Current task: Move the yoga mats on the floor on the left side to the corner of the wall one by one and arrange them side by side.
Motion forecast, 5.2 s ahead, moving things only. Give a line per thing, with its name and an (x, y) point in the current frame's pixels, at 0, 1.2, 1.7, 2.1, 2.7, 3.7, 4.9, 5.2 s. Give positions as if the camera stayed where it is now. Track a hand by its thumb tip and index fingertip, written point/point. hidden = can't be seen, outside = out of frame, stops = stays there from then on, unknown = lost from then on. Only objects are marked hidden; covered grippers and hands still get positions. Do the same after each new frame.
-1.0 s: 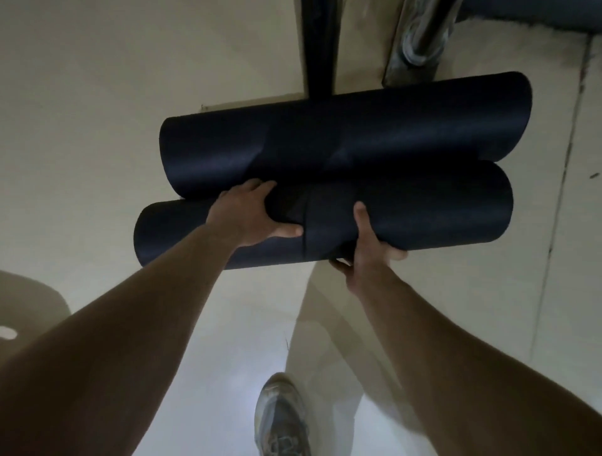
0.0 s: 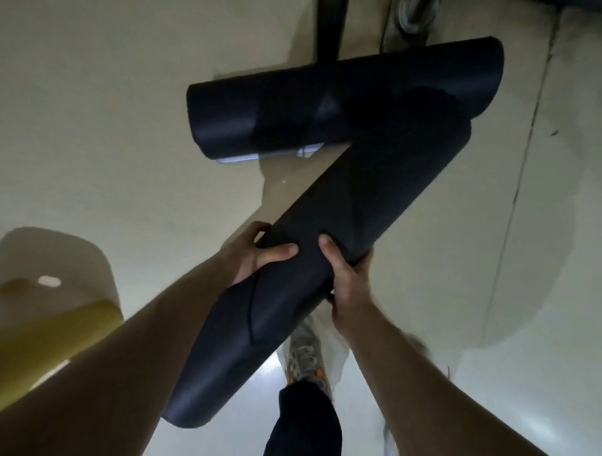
rolled black yoga mat: (315, 256) outside outside outside outside stops
rolled black yoga mat: (340, 100) (340, 100) (340, 100) (340, 100) (340, 100) (340, 100) (343, 108) (349, 109)
left hand: (303, 249)/(281, 232) outside outside outside outside (1, 410)/(9, 357) (225, 92)/(199, 119) (228, 100)/(200, 124)
right hand: (312, 237)/(347, 227) outside outside outside outside (264, 322)/(287, 263) (455, 72)/(489, 86) (452, 69)/(498, 86)

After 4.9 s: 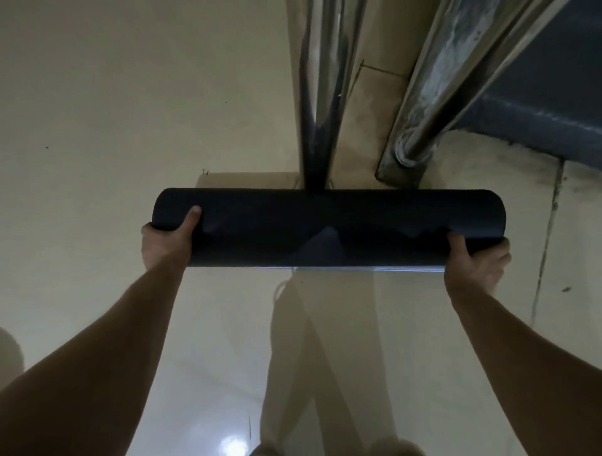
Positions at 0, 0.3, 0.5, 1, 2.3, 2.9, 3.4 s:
rolled black yoga mat: (329, 228) (335, 228) (336, 228) (330, 228) hidden hidden outside
left hand: (196, 207)/(165, 225) (197, 216)/(165, 231) (204, 215)/(180, 178) (290, 239)/(273, 189) unknown
right hand: (451, 229)/(491, 240) (448, 220)/(500, 242) (447, 222)/(490, 269) (356, 234)/(350, 256) unknown

